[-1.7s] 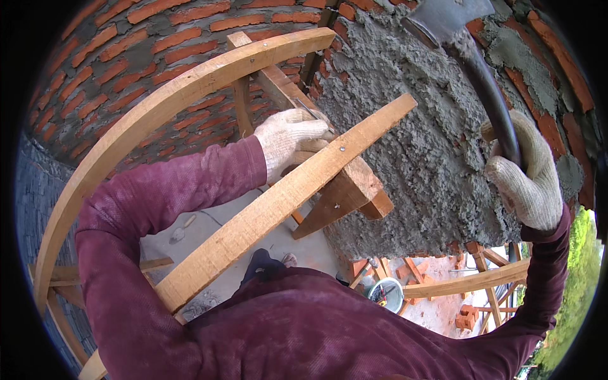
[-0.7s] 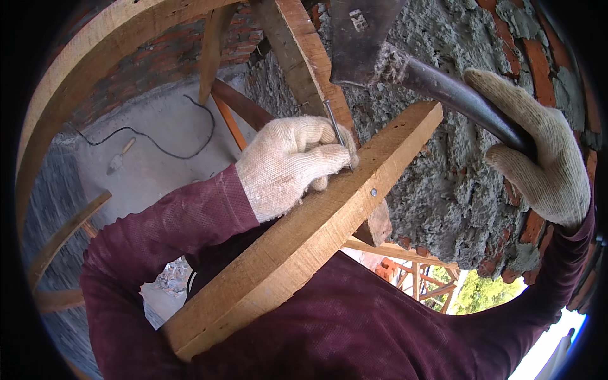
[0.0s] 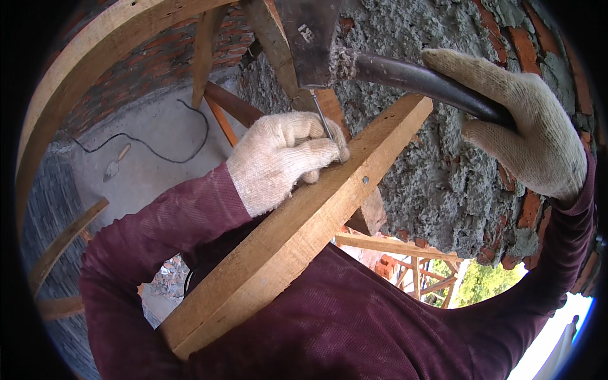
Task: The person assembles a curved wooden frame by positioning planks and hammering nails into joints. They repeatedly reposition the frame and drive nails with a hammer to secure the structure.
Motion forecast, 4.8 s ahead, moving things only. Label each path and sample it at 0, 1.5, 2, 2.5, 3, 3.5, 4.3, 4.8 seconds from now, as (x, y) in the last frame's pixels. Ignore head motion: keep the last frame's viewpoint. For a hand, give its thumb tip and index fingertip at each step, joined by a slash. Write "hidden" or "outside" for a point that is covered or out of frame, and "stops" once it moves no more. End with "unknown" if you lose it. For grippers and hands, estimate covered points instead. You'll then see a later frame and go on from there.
hatchet with dark handle: (389, 72) (387, 20) (398, 69) outside (475, 139) (418, 211) (438, 173) outside
long steel nail: (325, 123) (333, 128) (335, 124) (342, 135) (334, 121) hidden hidden hidden
left hand: (333, 149)/(340, 156) (342, 153)/(343, 160) (342, 153)/(344, 158) (336, 152)/(338, 144) unknown
right hand: (465, 126)/(436, 50) (464, 95)/(427, 21) (491, 96)/(433, 30) (478, 101)/(469, 49) (419, 192)/(421, 161) (391, 244)/(402, 216) (401, 204)/(403, 186) (408, 98)/(414, 83)

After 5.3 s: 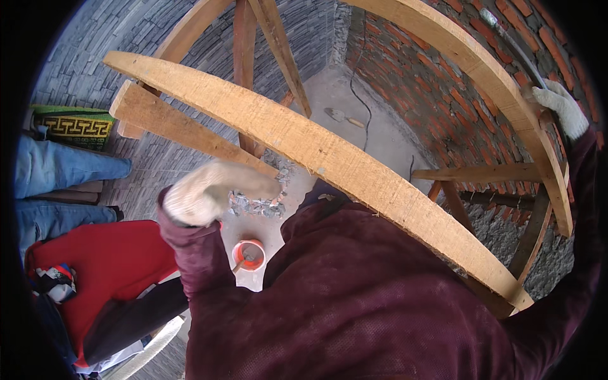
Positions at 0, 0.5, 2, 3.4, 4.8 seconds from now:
hatchet with dark handle: (521, 57) (514, 75) (541, 91) outside outside
long wooden plank: (318, 152) (309, 150) (337, 76) (358, 267) (355, 280)
left hand: (191, 201)/(260, 177) (195, 125)/(231, 74) (251, 29)/(299, 9) (142, 114)/(175, 107) (311, 367)/(360, 351)
right hand: (545, 94)/(537, 100) (531, 97)/(519, 96) (545, 120)/(537, 120) outside outside

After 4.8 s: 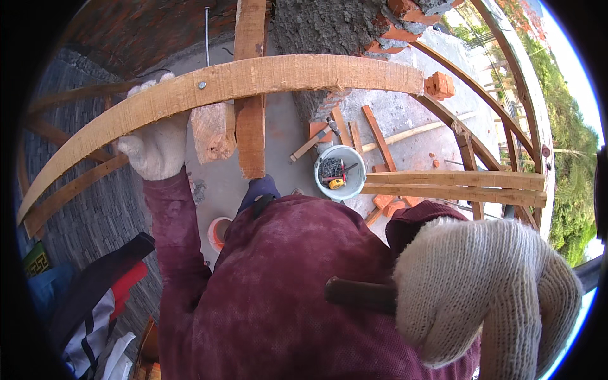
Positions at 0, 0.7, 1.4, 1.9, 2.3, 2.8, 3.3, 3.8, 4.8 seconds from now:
hatchet with dark handle: (584, 277) outside outside outside hidden outside outside outside (386, 36)
long wooden plank: (157, 103) (180, 119) (176, 139) (176, 139) (176, 139) (176, 139) (176, 139) (97, 101) (163, 192)
long steel nail: (207, 38) (207, 38) (234, 39) (234, 43) (238, 42) (241, 47) (238, 31) (236, 56) (236, 115)
left hand: (116, 155)/(140, 88) (181, 13)/(232, 15) (231, 43)/(236, 54) (229, 47)/(234, 55) (230, 45)/(235, 56) (229, 46)/(236, 56) (231, 34)/(245, 47) (124, 86)/(147, 40) (131, 216)/(151, 161)
right hand: (538, 294)/(516, 285) (357, 21)/(368, 34) outside outside outside outside outside (359, 3)/(362, 1) (399, 114)/(385, 81)

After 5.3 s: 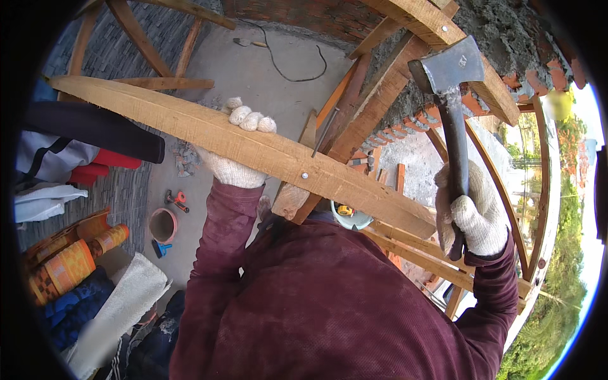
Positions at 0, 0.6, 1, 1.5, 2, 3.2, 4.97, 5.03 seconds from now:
hatchet with dark handle: (452, 119) (383, 129) (398, 114) (385, 131) (463, 86) (377, 145) (545, 106) (553, 119)
long wooden plank: (237, 142) (230, 155) (230, 155) (230, 155) (230, 155) (236, 174) stops
long steel nail: (325, 133) (325, 133) (312, 146) (320, 153) (318, 152) (311, 172) stops
left hand: (182, 131)/(232, 102) (158, 169)/(140, 142) (316, 163)/(306, 152) (318, 171)/(315, 157) (318, 176)/(311, 155) (204, 142)/(211, 132) (208, 152)/(212, 140) (209, 149)/(213, 137)
right hand: (458, 196)/(436, 183) (420, 173)/(400, 173) (431, 162)/(413, 165) (411, 186)/(404, 169) (421, 162)/(420, 146) (408, 184)/(407, 175) (467, 153)/(459, 160) (475, 143)/(467, 149)

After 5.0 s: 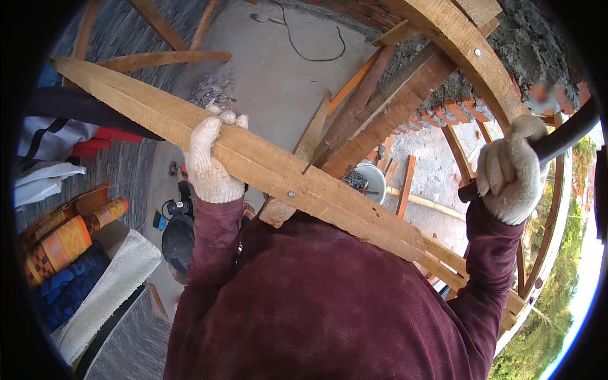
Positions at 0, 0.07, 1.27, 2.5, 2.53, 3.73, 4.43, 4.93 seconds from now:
hatchet with dark handle: (575, 128) (580, 144) (373, 148) (411, 142) (432, 116) (560, 137) (569, 148) (395, 115)
right hand: (487, 157)/(477, 162) (497, 148)/(487, 153) (408, 190)/(408, 186) (421, 192)/(417, 188) (422, 188)/(419, 184) (483, 146)/(477, 145) (501, 159)/(497, 152) (409, 181)/(400, 158)

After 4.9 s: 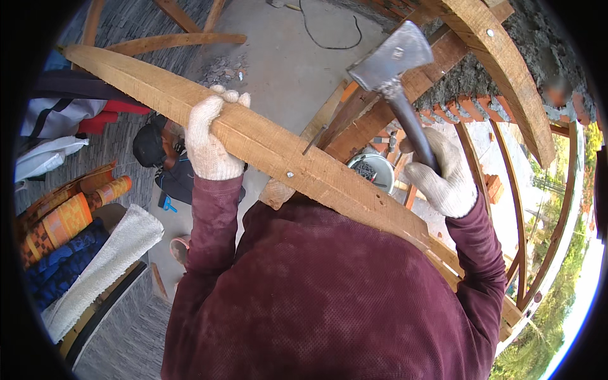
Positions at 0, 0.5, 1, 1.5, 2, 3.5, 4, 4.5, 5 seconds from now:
hatchet with dark handle: (403, 109) (580, 147) (387, 123) (368, 153) (385, 129) (372, 137) (382, 153) (582, 144) (382, 126)
right hand: (413, 179)/(406, 155) (564, 165)/(532, 135) (412, 161)/(397, 170) (407, 172)/(406, 184) (436, 169)/(415, 172) (412, 167)/(404, 179) (406, 187)/(408, 178) (529, 145)/(530, 149) (414, 187)/(422, 177)

